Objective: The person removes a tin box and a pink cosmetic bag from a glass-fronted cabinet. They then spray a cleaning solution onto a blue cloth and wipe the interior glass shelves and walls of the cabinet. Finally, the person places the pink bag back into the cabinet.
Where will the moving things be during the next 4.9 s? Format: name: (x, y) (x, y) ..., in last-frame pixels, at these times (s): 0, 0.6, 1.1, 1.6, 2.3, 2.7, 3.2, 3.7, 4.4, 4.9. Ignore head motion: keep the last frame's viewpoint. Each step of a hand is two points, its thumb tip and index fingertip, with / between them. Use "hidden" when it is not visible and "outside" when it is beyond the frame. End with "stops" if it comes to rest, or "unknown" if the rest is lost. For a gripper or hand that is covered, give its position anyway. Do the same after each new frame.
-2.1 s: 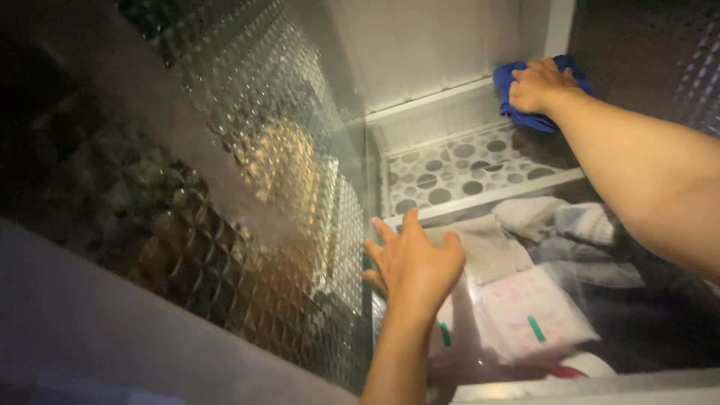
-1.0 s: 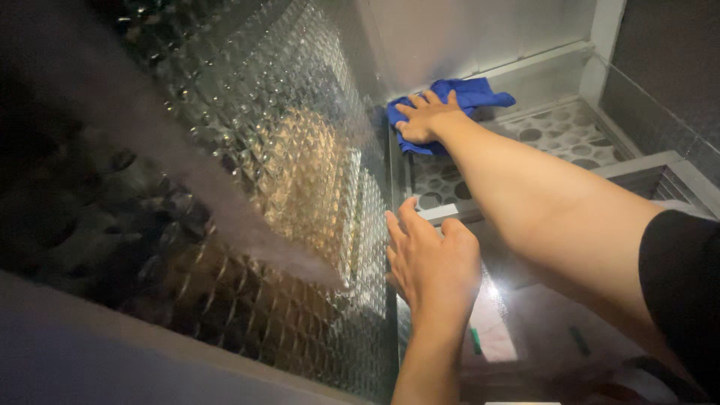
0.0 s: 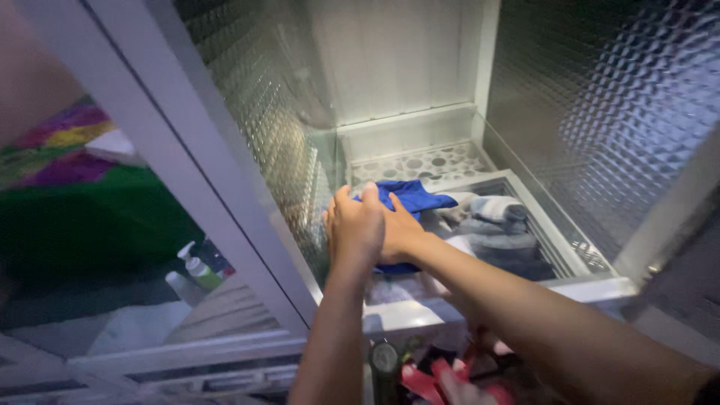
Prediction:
blue cloth: (401, 214) (408, 292) (453, 100) (430, 124) (414, 181) (429, 235) (404, 285) (410, 165) (462, 127) (495, 160)
left hand: (370, 185)/(343, 188) (374, 194)/(359, 199) (399, 207)/(390, 207) (390, 221)/(369, 202) (385, 200)/(361, 194) (384, 202)/(358, 198) (391, 200)/(369, 198) (386, 178)/(363, 180) (396, 177)/(371, 172) (418, 179)/(391, 172)
right hand: (356, 253)/(347, 213) (392, 332)/(351, 304) (455, 80)/(440, 72) (398, 135)/(403, 117) (398, 209)/(388, 185) (409, 285)/(398, 238) (409, 298)/(403, 268) (378, 174)/(382, 156) (427, 127)/(446, 108) (477, 152)/(499, 137)

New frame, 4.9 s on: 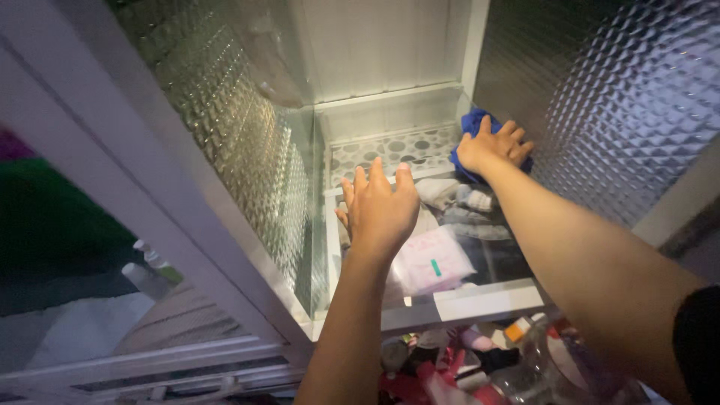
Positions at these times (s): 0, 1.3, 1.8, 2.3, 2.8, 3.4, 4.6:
blue cloth: (486, 146) (422, 308) (501, 266) (376, 217) (377, 292) (335, 206) (271, 141)
left hand: (406, 168)/(375, 159) (383, 226)/(349, 199) (373, 331)/(347, 331) (364, 357)/(338, 360) (345, 352)/(315, 367) (277, 327)/(266, 331) (357, 257)/(332, 240)
right hand: (467, 137)/(490, 121) (345, 347)/(357, 295) (440, 256)/(446, 216) (330, 229)/(325, 201) (338, 327)/(314, 296) (342, 146)/(315, 143) (271, 93)/(270, 71)

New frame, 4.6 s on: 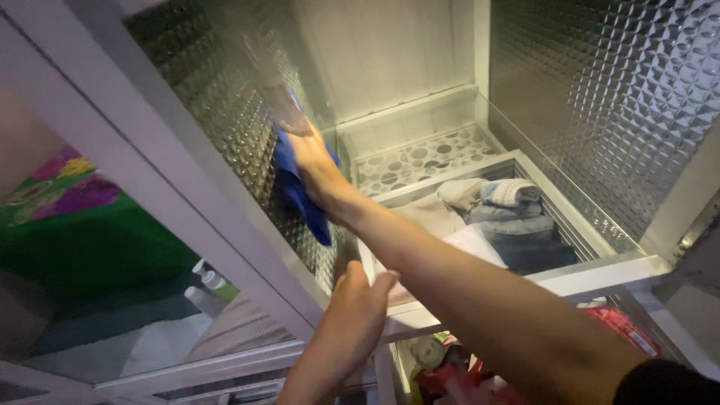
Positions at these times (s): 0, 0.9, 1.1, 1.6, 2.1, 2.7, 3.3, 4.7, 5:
blue cloth: (297, 178) (287, 132) (274, 61) (323, 149) (328, 199) (411, 222) (550, 239) (598, 69) outside
left hand: (386, 279)/(362, 265) (371, 271)/(317, 230) (372, 273)/(320, 229) (365, 264)/(315, 222) (379, 225)/(322, 207) (411, 251)/(372, 230) (426, 285)/(388, 255) (432, 299)/(390, 258) (433, 299)/(390, 258)
right hand: (292, 136)/(291, 116) (287, 102)/(288, 98) (274, 31)/(265, 37) (308, 104)/(299, 119) (326, 192)/(326, 197) (381, 244)/(371, 213) (511, 222)/(509, 199) (543, 97)/(545, 51) (525, 20)/outside

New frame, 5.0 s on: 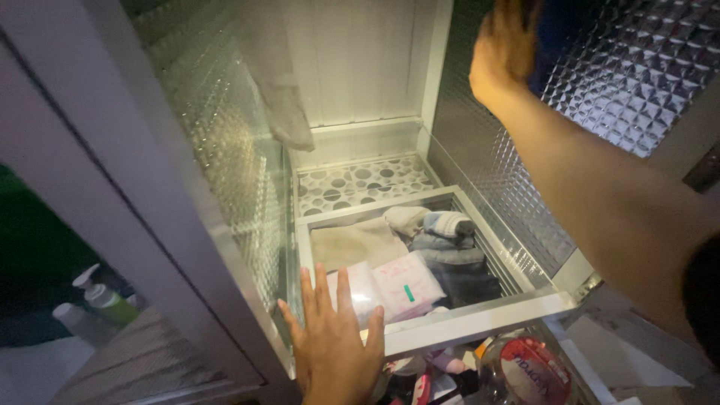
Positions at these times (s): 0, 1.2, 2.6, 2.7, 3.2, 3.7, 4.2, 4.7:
blue cloth: (542, 39) (471, 114) (444, 180) (439, 173) (415, 160) (403, 127) (323, 145) (335, 204)
left hand: (378, 311)/(337, 266) (381, 308)/(336, 266) (379, 307)/(341, 262) (380, 307)/(341, 262) (381, 309)/(335, 259) (383, 313)/(334, 260) (387, 317)/(335, 260) (395, 301)/(326, 248)
right hand: (480, 58)/(493, 7) (454, 151)/(453, 146) (409, 181)/(414, 159) (406, 170)/(417, 151) (387, 166)/(383, 151) (379, 126)/(393, 111) (304, 159)/(293, 143) (322, 235)/(298, 210)

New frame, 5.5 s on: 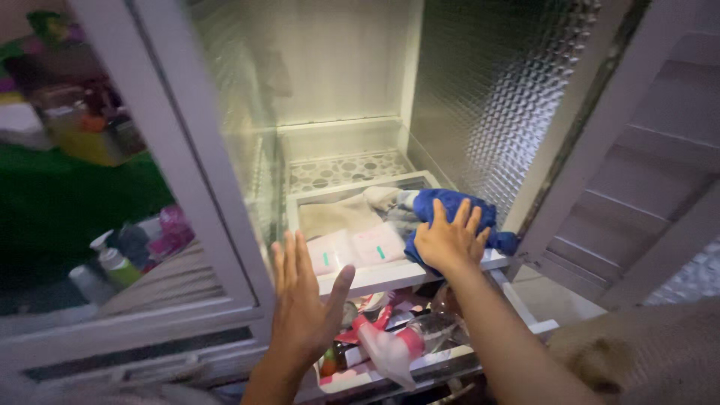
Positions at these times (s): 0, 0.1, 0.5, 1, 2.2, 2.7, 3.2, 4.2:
blue cloth: (454, 227) (450, 231) (370, 238) (400, 250) (384, 190) (450, 226) (374, 271) (361, 254)
left hand: (352, 269)/(294, 232) (350, 269)/(292, 231) (355, 261)/(301, 217) (342, 255)/(298, 219) (357, 260)/(313, 232) (355, 258)/(312, 235) (349, 243)/(305, 217) (347, 255)/(313, 219)
right hand: (418, 227)/(433, 200) (403, 231)/(421, 205) (336, 253)/(341, 221) (354, 272)/(378, 231) (352, 198)/(362, 174) (415, 227)/(439, 203) (305, 313)/(312, 256) (304, 267)/(304, 230)

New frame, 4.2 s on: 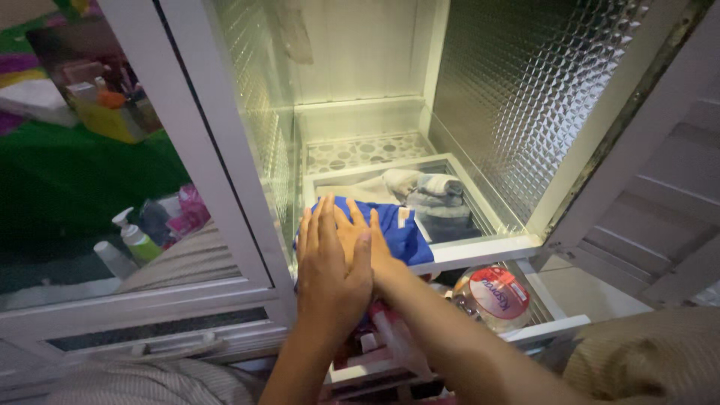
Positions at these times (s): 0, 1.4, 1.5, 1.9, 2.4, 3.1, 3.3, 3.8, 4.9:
blue cloth: (380, 234) (380, 289) (402, 245) (439, 248) stops
pink cosmetic bag: hidden outside outside outside outside (363, 209) (383, 177) (374, 223) (377, 225)
left hand: (365, 235)/(330, 197) (356, 296)/(346, 260) (338, 306)/(327, 301) outside outside (273, 207)/(270, 228) (362, 206)/(320, 186) (325, 249)/(326, 215) (345, 230)/(342, 223)
right hand: (320, 247)/(320, 209) (378, 255)/(360, 247) (406, 224)/(384, 206) (410, 207)/(398, 162) (404, 228)/(390, 205) (464, 113)/(440, 160) (463, 82)/(422, 122) (355, 176)/(349, 164) (375, 186)/(368, 180)

